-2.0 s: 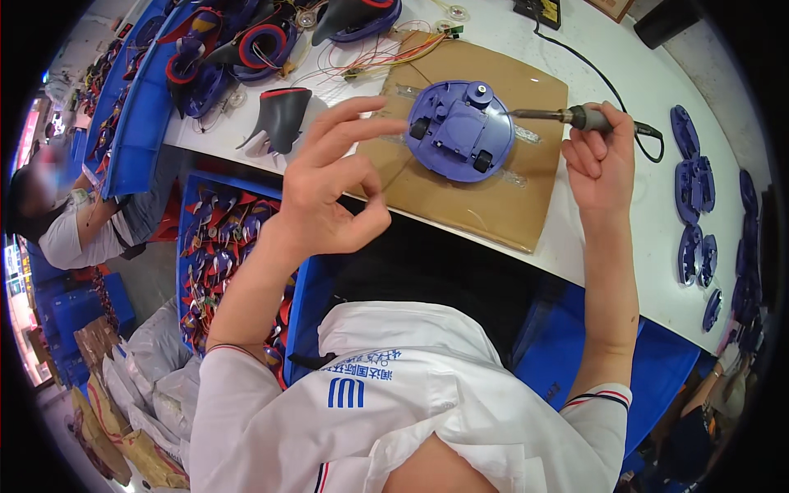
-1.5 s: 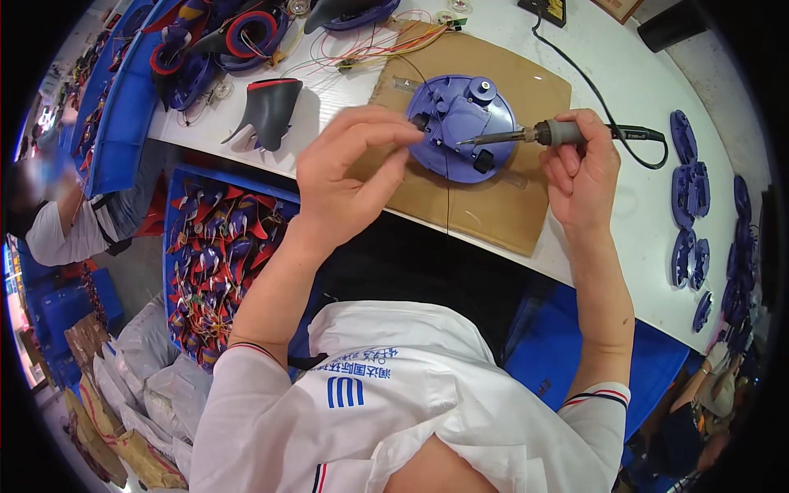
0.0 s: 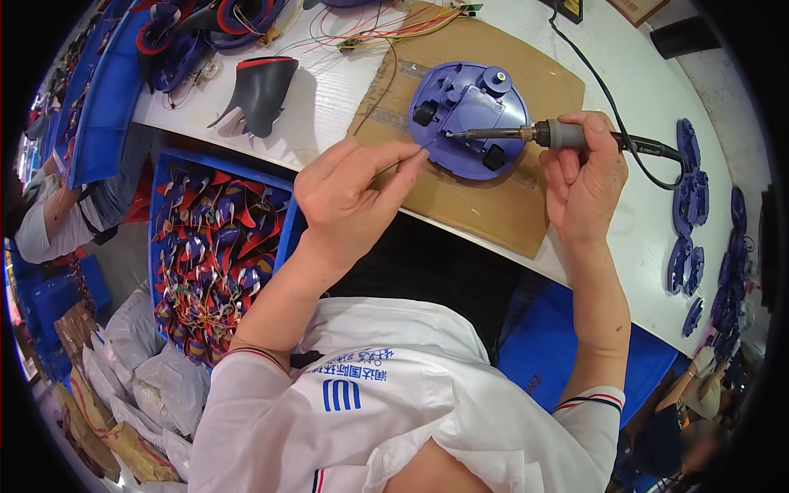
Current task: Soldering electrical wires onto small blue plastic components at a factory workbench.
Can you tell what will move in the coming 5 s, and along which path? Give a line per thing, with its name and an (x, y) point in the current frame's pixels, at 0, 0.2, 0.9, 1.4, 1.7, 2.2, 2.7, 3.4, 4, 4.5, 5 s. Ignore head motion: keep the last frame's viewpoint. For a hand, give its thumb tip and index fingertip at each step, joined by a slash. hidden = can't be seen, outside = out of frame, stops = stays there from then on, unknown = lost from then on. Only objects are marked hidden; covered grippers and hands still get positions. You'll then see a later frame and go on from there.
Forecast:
soldering iron: (561, 134) (561, 134) (561, 134) (571, 131) (581, 131) (603, 129) (609, 129) (609, 125) (604, 123) (605, 120) (583, 121)
left hand: (406, 165)/(408, 160) (415, 156)/(422, 156) (421, 154)/(425, 153) (421, 155)/(422, 151) (423, 156)/(422, 148) outside outside outside unknown

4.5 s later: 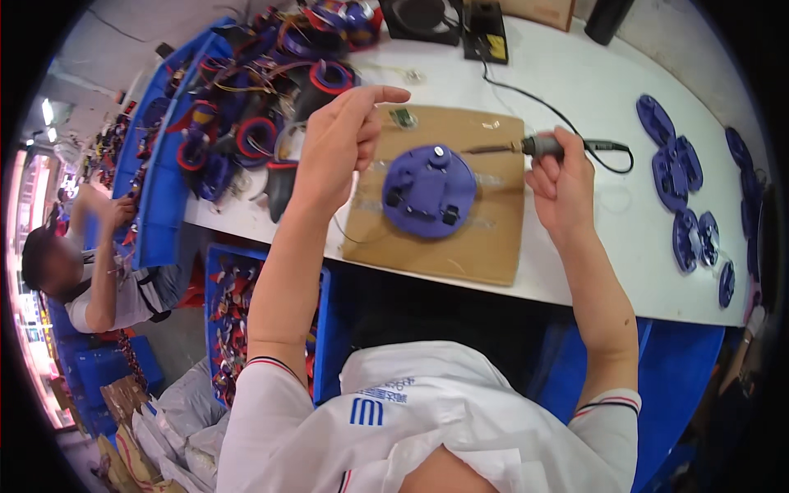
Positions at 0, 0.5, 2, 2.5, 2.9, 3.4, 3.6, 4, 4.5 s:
soldering iron: (542, 145) (525, 155) hidden hidden (525, 155) (529, 153) (530, 152) (532, 151) (550, 145)
left hand: (373, 100)/(396, 105) (420, 181)/(418, 180) (422, 184)/(424, 181) (424, 184)/(427, 182) (425, 184)/(427, 181) (426, 183)/(427, 182) (426, 183)/(426, 182) (429, 186)/(426, 171) (456, 202)/(427, 136)
right hand: (560, 130)/(541, 138) (542, 138)/(526, 147) unknown

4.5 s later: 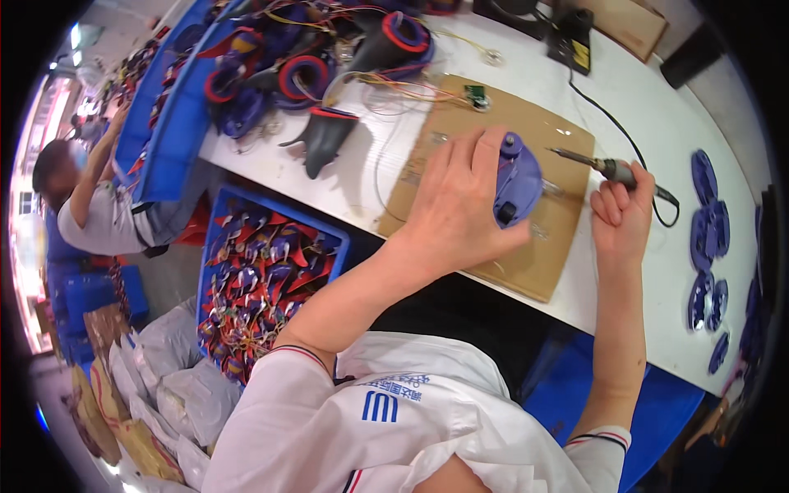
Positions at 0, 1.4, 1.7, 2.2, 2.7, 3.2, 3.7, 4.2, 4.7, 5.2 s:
soldering iron: (616, 171) (611, 170) (608, 173) (607, 175) (571, 149) (570, 146) (611, 143) (615, 155) (613, 155) (626, 149)
dark gray toy shell with red rim and wires: (324, 137) (409, 126) (323, 10) outside outside (337, 0) (340, 11) stops
round blue plastic wheeled base: (700, 301) (700, 301) (700, 301) (700, 301) (700, 301) (681, 337) (472, 181) (487, 203) (483, 198) (483, 190)
left hand: (517, 203)/(509, 125) (423, 160)/(388, 90) (368, 61)/outside (332, 3)/outside (689, 323)/(724, 292) (655, 347)/(692, 322) (464, 224)/(454, 151) (480, 241)/(444, 159) (482, 241)/(481, 141) (279, 205)/(288, 212)
right hand: (635, 164)/(621, 163) (630, 164)/(620, 167) (625, 167)/(615, 168) (622, 166)/(614, 172) (584, 150)/(572, 165) (591, 142)/(566, 149) (628, 138)/(618, 144) (629, 149)/(626, 163) (629, 150)/(621, 157) (635, 147)/(633, 161)

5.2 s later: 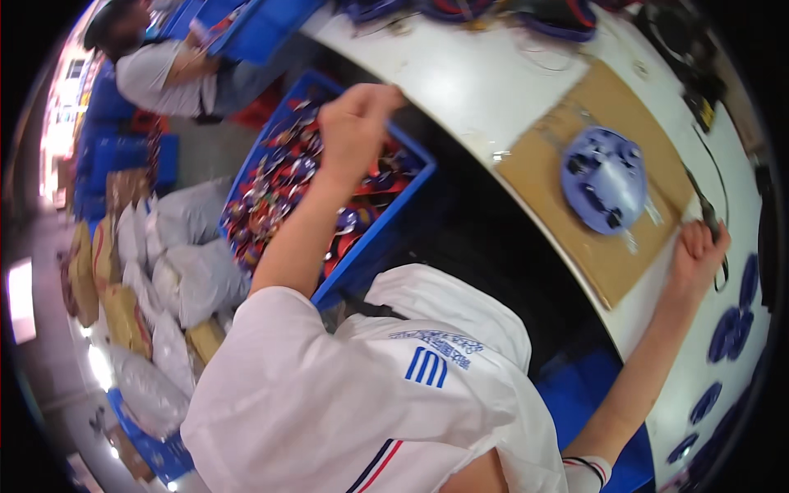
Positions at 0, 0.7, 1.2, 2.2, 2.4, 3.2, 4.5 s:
soldering iron: (710, 218) (725, 228) (711, 221) (707, 218) (707, 216) (709, 219) hidden
dark gray toy shell with red rim and wires: hidden (304, 285) (175, 212) hidden outside hidden (516, 64)
left hand: (387, 99)/(392, 111) (314, 293)/(295, 275) (162, 187)/(203, 174) unknown

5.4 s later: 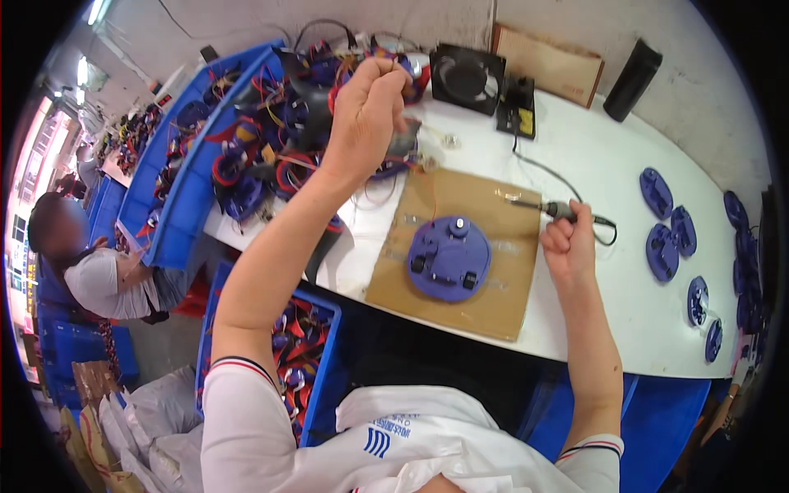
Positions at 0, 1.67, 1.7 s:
soldering iron: (560, 211) (517, 244) (516, 245)
left hand: (390, 80)/(415, 85) (413, 291)/(414, 296) (413, 292)/(414, 296)
right hand: (574, 200)/(569, 212) (538, 222)/(519, 231) (537, 223)/(518, 232)

